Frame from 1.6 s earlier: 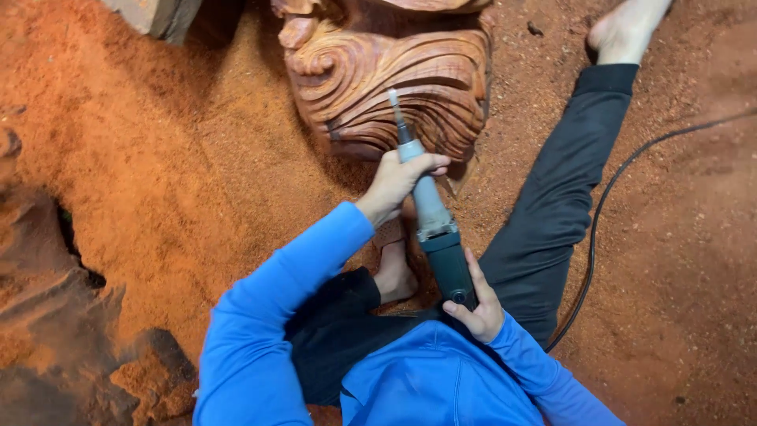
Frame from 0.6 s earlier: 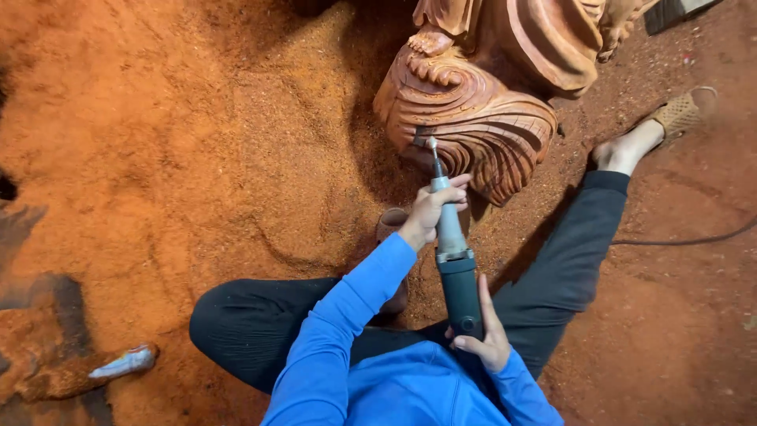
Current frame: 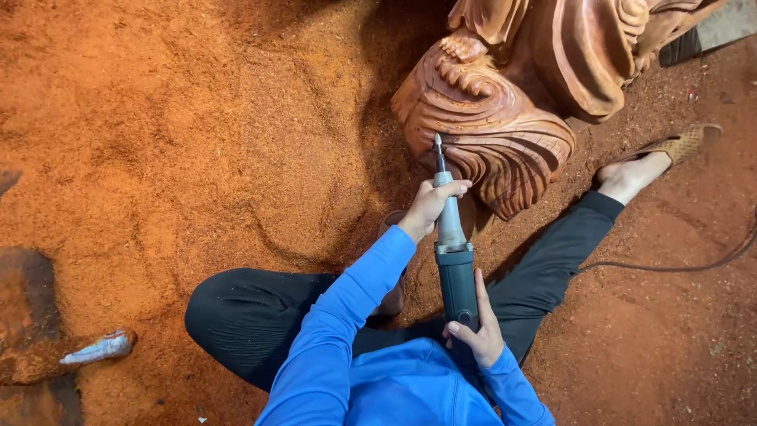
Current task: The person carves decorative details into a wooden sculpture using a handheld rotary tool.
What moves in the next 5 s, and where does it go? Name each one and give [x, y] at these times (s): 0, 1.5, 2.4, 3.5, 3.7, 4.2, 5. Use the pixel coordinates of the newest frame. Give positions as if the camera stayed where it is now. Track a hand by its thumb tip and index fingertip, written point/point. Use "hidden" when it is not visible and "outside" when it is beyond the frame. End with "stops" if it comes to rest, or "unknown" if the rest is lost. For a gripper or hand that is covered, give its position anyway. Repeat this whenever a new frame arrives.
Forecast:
grey and dark teal rotary grinder: [453, 248] [448, 245] [433, 238] [427, 235] [434, 240] [451, 254] [441, 249]
left hand: [462, 187]/[469, 184] [454, 186]/[467, 183] [438, 181]/[446, 179] [429, 176]/[428, 178] [440, 179]/[448, 179] [463, 190]/[472, 184] [449, 188]/[463, 182]
right hand: [451, 326]/[481, 269] [441, 324]/[475, 266] [425, 316]/[459, 260] [423, 312]/[455, 253] [421, 316]/[460, 261] [434, 330]/[477, 279] [433, 321]/[467, 267]

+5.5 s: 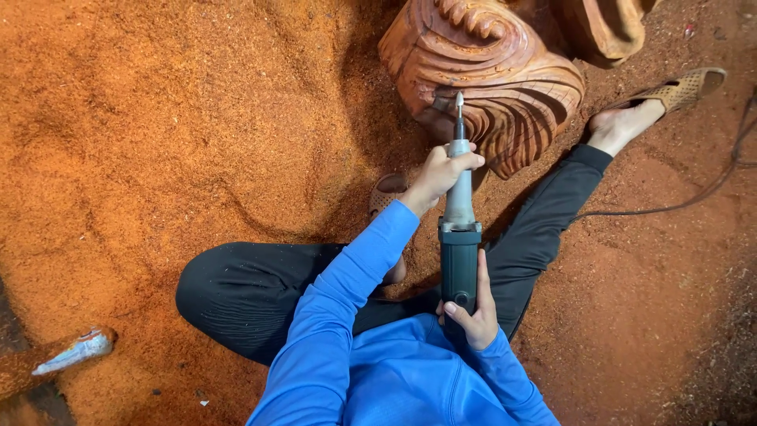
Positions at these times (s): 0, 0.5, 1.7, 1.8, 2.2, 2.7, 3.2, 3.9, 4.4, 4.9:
grey and dark teal rotary grinder: [460, 230] [455, 226] [449, 221] [451, 220] [450, 221] [443, 219] [454, 228] [445, 226] [460, 237] [455, 234]
left hand: [484, 162]/[479, 151] [475, 162]/[479, 147] [451, 157]/[451, 161] [456, 155]/[454, 161] [461, 160]/[467, 156] [439, 155]/[435, 161] [467, 166]/[475, 149] [445, 166]/[443, 170] [481, 176]/[482, 163] [475, 174]/[477, 171]
right hand: [446, 303]/[483, 248] [447, 297]/[479, 240] [447, 295]/[475, 238] [444, 296]/[475, 238] [440, 295]/[473, 241] [442, 293]/[468, 235] [437, 303]/[471, 248] [443, 298]/[470, 242] [448, 306]/[482, 254] [438, 305]/[471, 253]

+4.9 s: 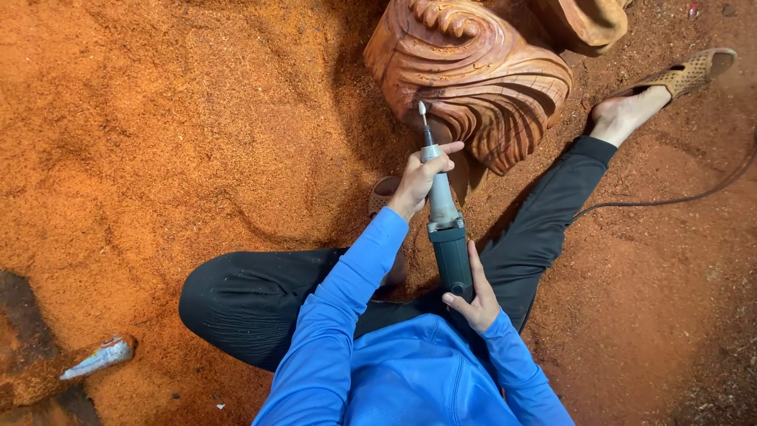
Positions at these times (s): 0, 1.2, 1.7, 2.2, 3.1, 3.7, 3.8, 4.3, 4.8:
grey and dark teal rotary grinder: [446, 227] [443, 228] [450, 231] [447, 230] [428, 220] [452, 229] [448, 227] [462, 227] [450, 222]
left hand: [457, 166]/[461, 162] [458, 170]/[461, 167] [470, 171]/[470, 153] [462, 170]/[465, 165] [423, 163]/[420, 164] [474, 162]/[471, 155] [469, 160]/[469, 155] [478, 156]/[472, 156] [459, 156]/[462, 143]
right hand: [436, 300]/[467, 246] [436, 299]/[466, 246] [441, 299]/[474, 247] [439, 298]/[470, 245] [429, 292]/[453, 236] [441, 299]/[476, 244] [436, 301]/[469, 245] [454, 302]/[485, 243] [449, 299]/[477, 240]

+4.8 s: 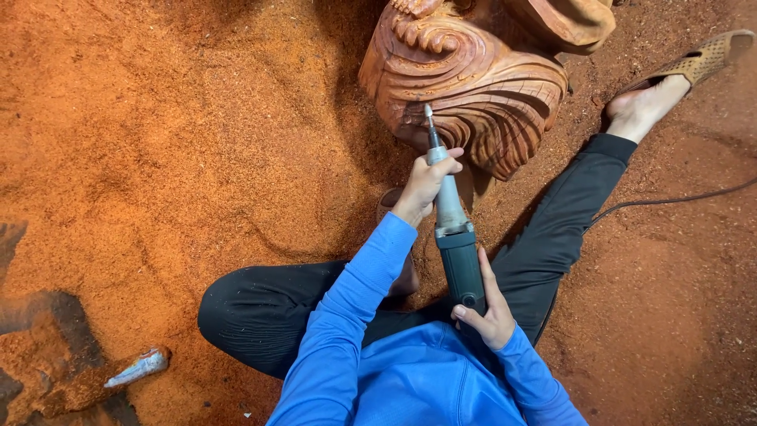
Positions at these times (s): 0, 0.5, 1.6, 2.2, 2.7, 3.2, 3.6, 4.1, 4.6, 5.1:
grey and dark teal rotary grinder: [454, 232] [423, 236] [435, 248] [441, 232] [450, 237] [452, 234] [456, 233] [460, 234] [466, 234] [468, 236]
left hand: [456, 167]/[462, 153] [416, 173]/[421, 163] [433, 184]/[436, 175] [491, 171]/[480, 165] [494, 192]/[473, 178] [488, 183]/[470, 176] [487, 180]/[475, 180] [494, 179]/[471, 170] [495, 178]/[481, 177] [496, 177]/[479, 174]
right hand: [456, 309]/[483, 249] [470, 365]/[463, 348] [453, 301]/[477, 250] [418, 284]/[422, 257] [430, 276]/[429, 261] [441, 275]/[452, 239] [441, 276]/[462, 232] [453, 278]/[481, 237] [453, 277]/[482, 232] [452, 284]/[484, 231]

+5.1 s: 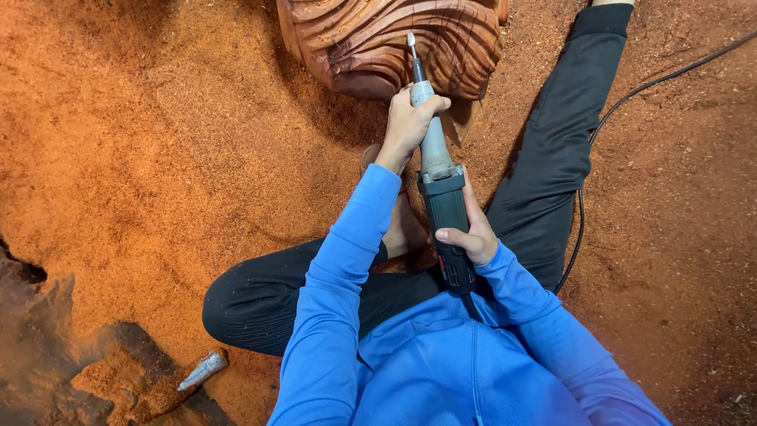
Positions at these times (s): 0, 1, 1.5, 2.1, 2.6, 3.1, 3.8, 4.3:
grey and dark teal rotary grinder: [440, 179] [427, 183] [425, 193] [447, 172] [436, 174] [431, 178] [422, 179] [437, 184]
left hand: [451, 104]/[434, 108] [413, 109]/[411, 89] [407, 119]/[410, 113] [448, 92]/[432, 93] [431, 96]/[420, 95] [420, 99]/[415, 84] [406, 108]/[410, 85] [427, 96]/[425, 94]
right hand: [436, 234]/[460, 168] [436, 240]/[447, 165] [431, 247]/[446, 164] [465, 206]/[456, 151] [452, 210]/[443, 149] [446, 214]/[441, 152] [436, 215]/[431, 150] [452, 251]/[466, 168]

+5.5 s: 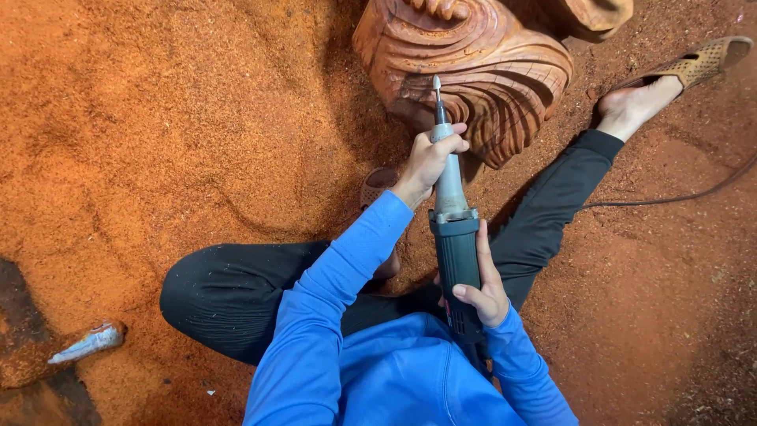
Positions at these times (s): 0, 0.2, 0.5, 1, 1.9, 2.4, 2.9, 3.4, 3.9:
grey and dark teal rotary grinder: [454, 220] [451, 220] [439, 217] [471, 249] [549, 237] [453, 247] [452, 235] [446, 233] [440, 232]
left hand: [474, 145]/[472, 130] [467, 145]/[470, 127] [443, 143]/[449, 131] [454, 165]/[467, 164] [475, 271]/[477, 270] [474, 166]/[466, 165] [475, 159]/[464, 167] [459, 160]/[454, 149] [447, 157]/[451, 145]
right hand: [456, 287]/[485, 219] [453, 288]/[481, 218] [445, 284]/[469, 215] [479, 287]/[483, 207] [573, 275]/[508, 217] [461, 265]/[466, 207] [464, 245]/[466, 200] [441, 252]/[448, 199] [435, 288]/[467, 216]

